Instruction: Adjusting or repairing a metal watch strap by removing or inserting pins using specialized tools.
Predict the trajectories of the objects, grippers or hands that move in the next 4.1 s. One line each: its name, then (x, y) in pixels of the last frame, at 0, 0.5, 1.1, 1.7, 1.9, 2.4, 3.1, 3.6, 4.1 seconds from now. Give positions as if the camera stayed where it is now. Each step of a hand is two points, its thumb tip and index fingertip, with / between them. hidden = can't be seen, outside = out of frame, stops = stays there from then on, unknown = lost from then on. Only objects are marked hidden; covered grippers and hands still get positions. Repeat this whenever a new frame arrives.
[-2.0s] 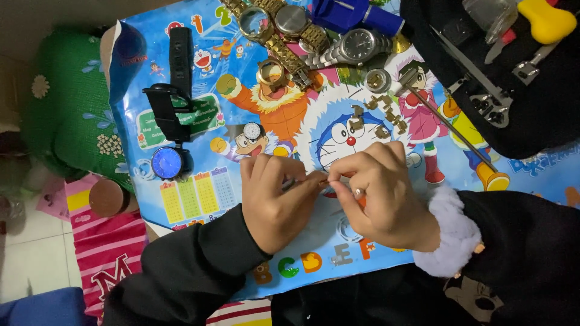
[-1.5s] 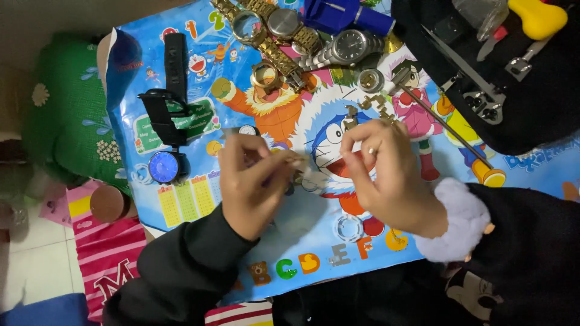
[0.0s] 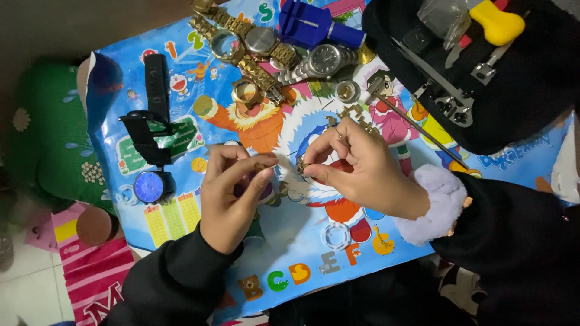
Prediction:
thin metal pin punch: (341, 138) (371, 124) (356, 146) (341, 166) (341, 164) hidden hidden (304, 192) (306, 191)
short gold strap link section: (301, 168) (325, 147) (335, 133) (299, 191) (297, 185) (300, 192) (301, 190) (296, 174) (296, 175)
small gold watch link: (261, 167) (275, 169) (334, 180) stops
left hand: (270, 175)/(273, 164) (282, 181)/(278, 158) (270, 166)/(275, 141) (305, 204)/(298, 188) (297, 197)/(298, 189) (293, 200)/(295, 192) (291, 186)/(304, 189) (290, 176)/(303, 180) (289, 178)/(300, 185)
right hand: (309, 174)/(346, 155) (337, 160)/(366, 143) (349, 143)/(373, 132) (314, 196)/(351, 180) (308, 190)/(314, 178) (334, 214)/(333, 211) (322, 198)/(319, 201) (308, 198)/(313, 201) (310, 197)/(313, 201)

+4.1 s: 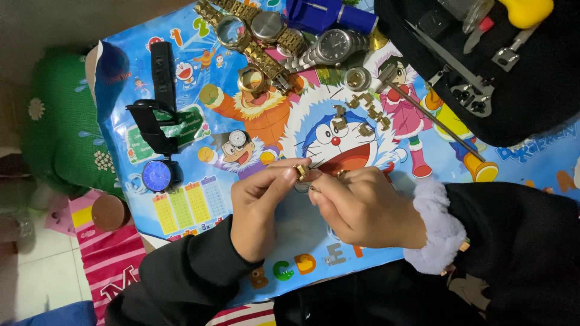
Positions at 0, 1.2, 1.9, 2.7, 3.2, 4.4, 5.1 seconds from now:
thin metal pin punch: (312, 187) hidden (349, 191) (337, 143) (352, 136) hidden hidden
short gold strap link section: (302, 170) (308, 192) (306, 186) (282, 170) (270, 168) (369, 142) hidden
left hand: (294, 173)/(307, 181) (315, 199)/(312, 202) (299, 176)/(300, 175) (288, 169)/(286, 167) (277, 171)/(271, 170) (358, 156)/(359, 143) (316, 216)/(327, 223)
right hand: (316, 194)/(319, 197) (322, 210)/(327, 214) (316, 187)/(346, 194) (319, 153)/(320, 150) (343, 155)/(338, 147) (390, 124)/(415, 141) (391, 130)/(421, 150)

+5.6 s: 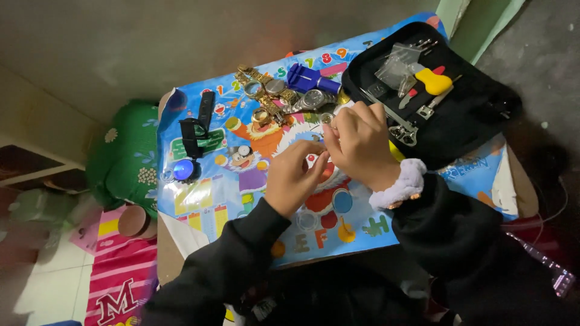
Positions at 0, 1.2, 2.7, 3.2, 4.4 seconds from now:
thin metal pin punch: (317, 128) (339, 118) hidden (309, 151) (316, 154)
left hand: (327, 153)/(323, 152) (298, 136)/(285, 145) (287, 151)/(294, 127) (294, 154)/(284, 156) (290, 152)/(291, 139)
right hand: (321, 123)/(336, 135) (339, 111)/(345, 125) (300, 155)/(315, 159) (313, 144)/(310, 147) (307, 149)/(307, 150)

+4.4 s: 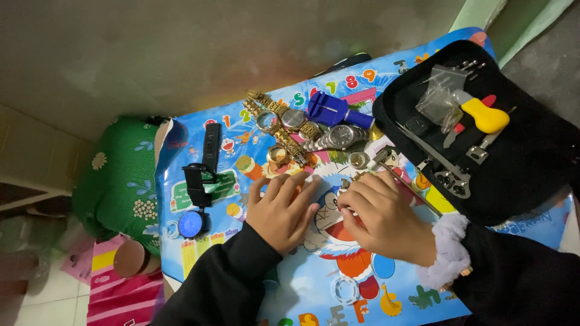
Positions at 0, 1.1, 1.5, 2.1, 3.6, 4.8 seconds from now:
thin metal pin punch: (352, 211) (347, 206) (350, 202) (339, 202) (333, 286) (333, 286)
left hand: (320, 207)/(317, 186) (308, 195)/(308, 193) (303, 187)/(306, 185) (292, 180)/(298, 186) (301, 192)/(298, 178) (312, 205)/(316, 201)
right hand: (341, 206)/(341, 207) (342, 204)/(338, 200) (347, 201)/(345, 190) (342, 198)/(340, 195) (349, 200)/(343, 186) (341, 192)/(351, 184)

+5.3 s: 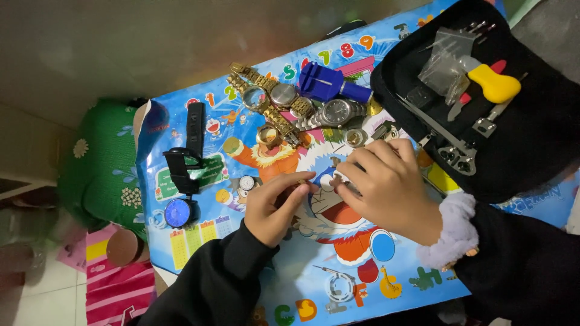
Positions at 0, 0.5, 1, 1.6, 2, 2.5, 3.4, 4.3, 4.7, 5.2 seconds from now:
small gold watch link: (305, 183) (314, 188) (320, 196) (315, 195) (319, 194) (324, 200) (324, 217) (323, 208) (319, 208) (290, 184)
small gold watch link: (337, 181) (330, 187) (332, 190) (331, 193) (331, 196) (330, 198) hidden (328, 208) (325, 208) (296, 184)
left hand: (308, 187)/(314, 174) (309, 186)/(310, 181) (322, 199)/(324, 193) (321, 202)/(315, 187) (320, 198)/(324, 187) (323, 203)/(321, 197) (324, 206)/(330, 205) (325, 215)/(309, 201) (321, 217)/(287, 193) (287, 193)/(259, 173)
right hand: (333, 176)/(339, 168) (335, 181)/(339, 183) (332, 195)/(336, 198) (336, 190)/(334, 188) (339, 192)/(327, 194) (338, 197)/(330, 196) (335, 215)/(326, 215) (335, 208)/(331, 209) (332, 208)/(330, 205) (332, 189)/(325, 189)

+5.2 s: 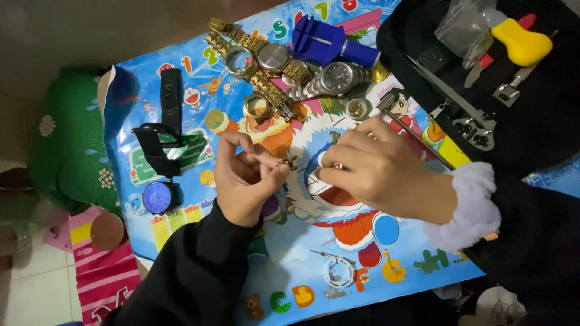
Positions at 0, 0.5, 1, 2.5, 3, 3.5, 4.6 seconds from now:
small gold watch link: (285, 163) (284, 160) (285, 161) (307, 188) (306, 176) (304, 179) hidden
small gold watch link: (291, 163) (290, 158) (292, 159) (314, 189) (313, 173) (309, 179) hidden
left hand: (282, 173)/(249, 152) (280, 167)/(248, 157) (283, 170)/(255, 160) (307, 198)/(284, 194) (304, 185)/(287, 181) (303, 186)/(283, 184) (328, 210)/(308, 181)
right hand: (331, 170)/(324, 170) (320, 180)/(319, 179) (312, 184)/(308, 180) (320, 183)/(309, 188) (315, 189)/(306, 165) (318, 186)/(308, 180) (325, 186)/(318, 191)

